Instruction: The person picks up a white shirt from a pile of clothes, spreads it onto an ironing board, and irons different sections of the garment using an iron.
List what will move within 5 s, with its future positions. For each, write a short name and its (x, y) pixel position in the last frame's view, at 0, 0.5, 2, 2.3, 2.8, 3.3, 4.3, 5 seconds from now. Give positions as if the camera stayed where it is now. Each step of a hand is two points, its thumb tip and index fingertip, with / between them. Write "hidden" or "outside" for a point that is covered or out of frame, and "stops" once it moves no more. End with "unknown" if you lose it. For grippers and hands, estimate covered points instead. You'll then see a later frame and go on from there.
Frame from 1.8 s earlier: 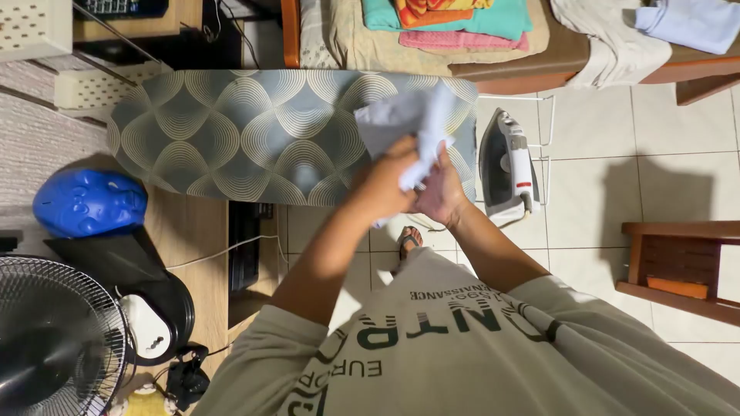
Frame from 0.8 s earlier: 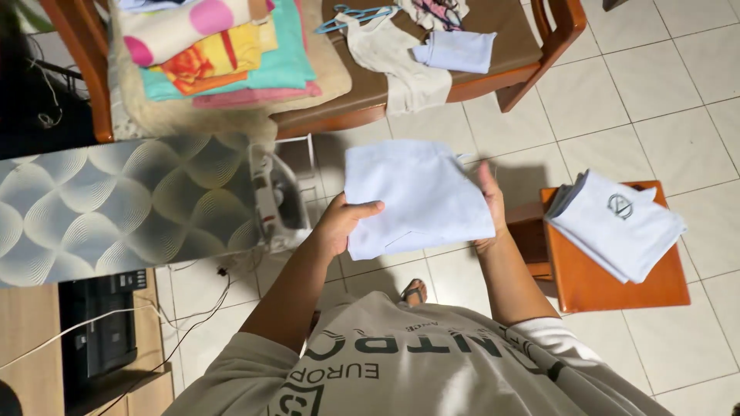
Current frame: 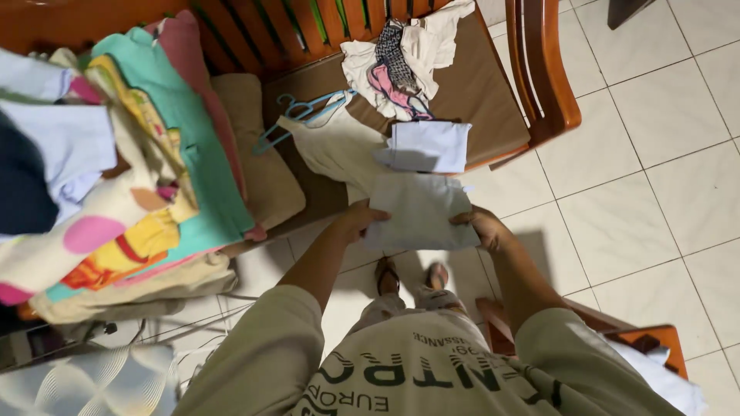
folded pale blue garment: (419, 211) (416, 163) (470, 215) (470, 215) (470, 215) (470, 215) (470, 215) hidden
white top with round crest print: (430, 44) (430, 44) (271, 166) (305, 304) (247, 310) (114, 219) (288, 166) (286, 39)
dark navy garment: (21, 179) (21, 179) (21, 179) (21, 179) (21, 179) (21, 179) (21, 179) (20, 23)
light lavender-blue garment: (72, 144) (72, 144) (72, 144) (72, 144) (72, 144) (72, 144) (72, 144) outside
left hand: (388, 215)/(386, 206) (388, 169)/(373, 154) (312, 194)/(261, 183) (288, 308)/(191, 252) (196, 334)/(188, 308) outside (194, 182)/(175, 168) (109, 91)/(108, 130)
right hand: (452, 218)/(446, 210) (442, 178)/(451, 162) (325, 183)/(312, 178) (307, 251)/(287, 238) (205, 200)/(200, 204) (116, 27)/(112, 16) (242, 96)/(237, 81) (191, 20)/outside

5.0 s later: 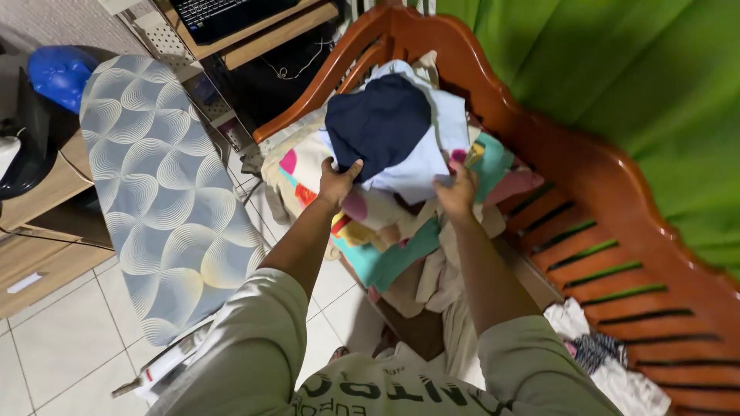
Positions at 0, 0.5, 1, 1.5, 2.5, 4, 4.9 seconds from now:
dark navy garment: (377, 121) (257, 177) (304, 163) (461, 225) (494, 270) stops
light lavender-blue garment: (428, 153) (396, 158) (495, 174) (503, 272) (493, 290) stops
white collared button-up shirt: (405, 72) (405, 72) (405, 72) (405, 72) (216, 289) outside (44, 179)
left hand: (359, 161)/(333, 158) (248, 218)/(249, 205) (287, 201)/(281, 183) (444, 249)/(453, 230) (233, 273)/(246, 252) outside outside
right hand: (434, 180)/(451, 160) (443, 154)/(434, 143) (543, 182)/(535, 160) (574, 237)/(575, 232) (292, 326)/(278, 323) (143, 161)/(132, 164) (200, 172)/(194, 180)

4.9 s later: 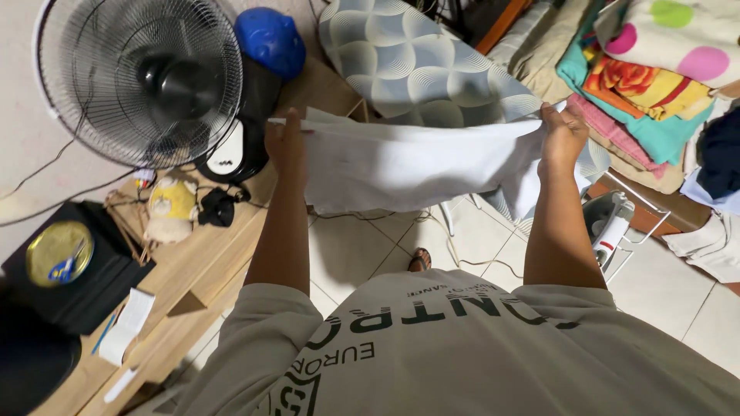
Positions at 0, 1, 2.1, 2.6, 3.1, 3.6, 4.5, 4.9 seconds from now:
white collared button-up shirt: (416, 159) (462, 70) (461, 76) outside (475, 71) (495, 69) (494, 74) (492, 75)
white and grey clothes iron: (607, 229) (607, 229) (607, 229) (607, 229) (607, 229) (607, 229) (507, 199) (511, 194)
left hand: (292, 113)/(291, 115) (400, 94)/(387, 72) (372, 145)/(374, 157) outside (382, 98)/(374, 90) (455, 173)/(479, 170) (448, 178)/(457, 176) (449, 182)/(456, 181)
right hand: (549, 107)/(542, 118) (524, 142)/(549, 132) (525, 166)/(519, 162) (659, 19)/outside (508, 191)/(510, 197) (546, 221)/(572, 212) (505, 190)/(524, 192) (508, 196)/(528, 193)

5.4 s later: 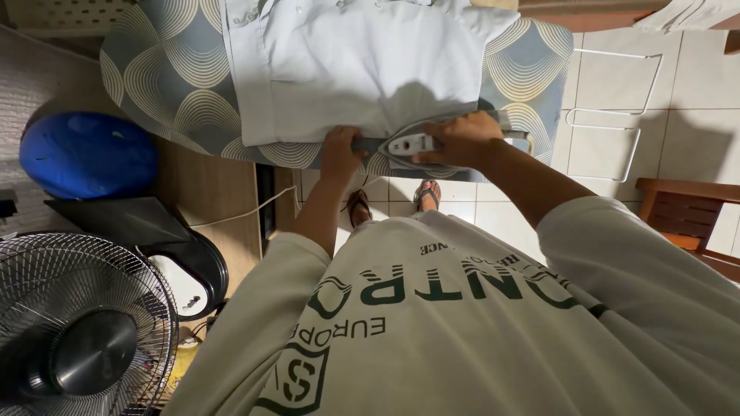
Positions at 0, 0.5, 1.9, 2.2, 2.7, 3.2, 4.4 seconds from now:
white collared button-up shirt: (361, 72) (358, 71) (355, 79) (355, 79) (350, 85) (347, 86) (353, 83)
white and grey clothes iron: (442, 147) (439, 146) (455, 143) (454, 137) (439, 165) (543, 160) (511, 150)
left hand: (363, 151)/(357, 135) (361, 156)/(354, 140) (362, 159)/(353, 145) (364, 158)/(354, 144) (361, 160)/(351, 147) (395, 164)/(410, 147) (402, 166)/(405, 155)
right hand: (423, 165)/(433, 138) (420, 165)/(435, 140) (445, 142)/(469, 124) (439, 141)/(461, 121) (414, 186)/(421, 156) (532, 139)/(564, 137) (503, 147)/(532, 133)

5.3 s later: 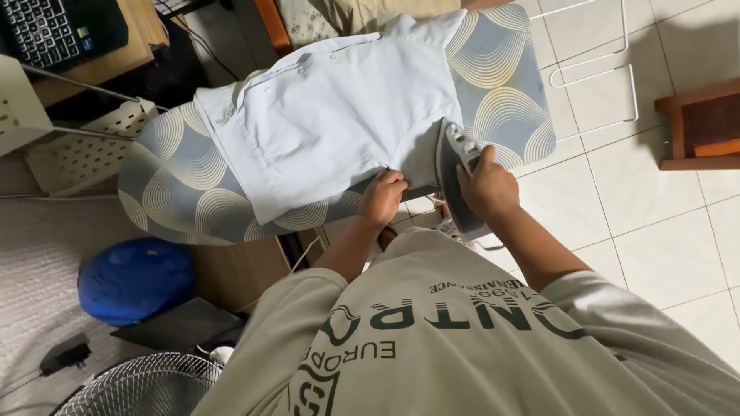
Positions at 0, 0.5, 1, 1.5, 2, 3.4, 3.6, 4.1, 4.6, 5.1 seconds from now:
white collared button-up shirt: (335, 119) (343, 126) (338, 125) (330, 126) (333, 126) (411, 56) (403, 64) (388, 120) (376, 117) (376, 117)
white and grey clothes iron: (465, 179) (468, 186) (461, 201) (598, 108) (597, 83) (597, 83) (597, 83) (597, 83) (580, 80) (495, 128)
left hand: (399, 190)/(407, 186) (399, 186)/(389, 172) (380, 180)/(379, 170) (397, 166)/(387, 171) (410, 161)/(404, 158) (323, 75)/(297, 75) (292, 80)/(287, 72) (298, 198)/(290, 193) (344, 168)/(332, 145) (392, 169)/(370, 133)
right hand: (459, 162)/(487, 151) (463, 179)/(485, 160) (451, 201)/(463, 178) (575, 94)/(610, 80) (520, 106)/(545, 77) (548, 71)/(537, 48) (523, 67)/(517, 61) (517, 167)/(532, 167) (580, 71)/(623, 48) (488, 129)/(512, 117)

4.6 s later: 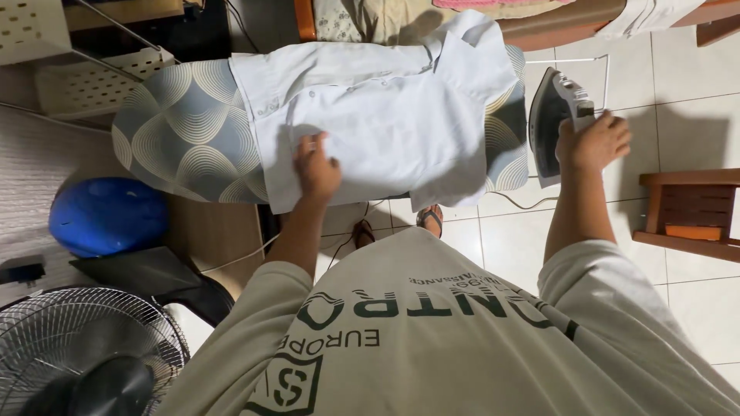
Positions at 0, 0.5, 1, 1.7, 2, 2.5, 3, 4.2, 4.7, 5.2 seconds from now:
white collared button-up shirt: (372, 125) (372, 125) (372, 125) (372, 125) (382, 107) (389, 105) (395, 111) (375, 127) stops
white and grey clothes iron: (562, 127) (476, 152) (442, 139) (383, 153) (339, 158) (287, 157) (321, 203) (410, 139) (450, 166) (447, 176)
left hand: (333, 161)/(326, 136) (379, 172)/(366, 134) (380, 179)/(368, 137) (287, 157)/(262, 146) (283, 158)/(271, 159) (278, 156)/(278, 159) (282, 157)/(281, 158) (356, 186)/(334, 144) (357, 189)/(336, 146) (315, 181)/(325, 145)
right hand: (567, 122)/(607, 109) (474, 154)/(498, 149) (451, 145)/(467, 128) (402, 155)/(415, 127) (364, 155)/(382, 134) (314, 143)/(342, 126) (365, 199)/(388, 179) (419, 133)/(448, 125) (456, 173)/(470, 151) (450, 170)/(475, 155)

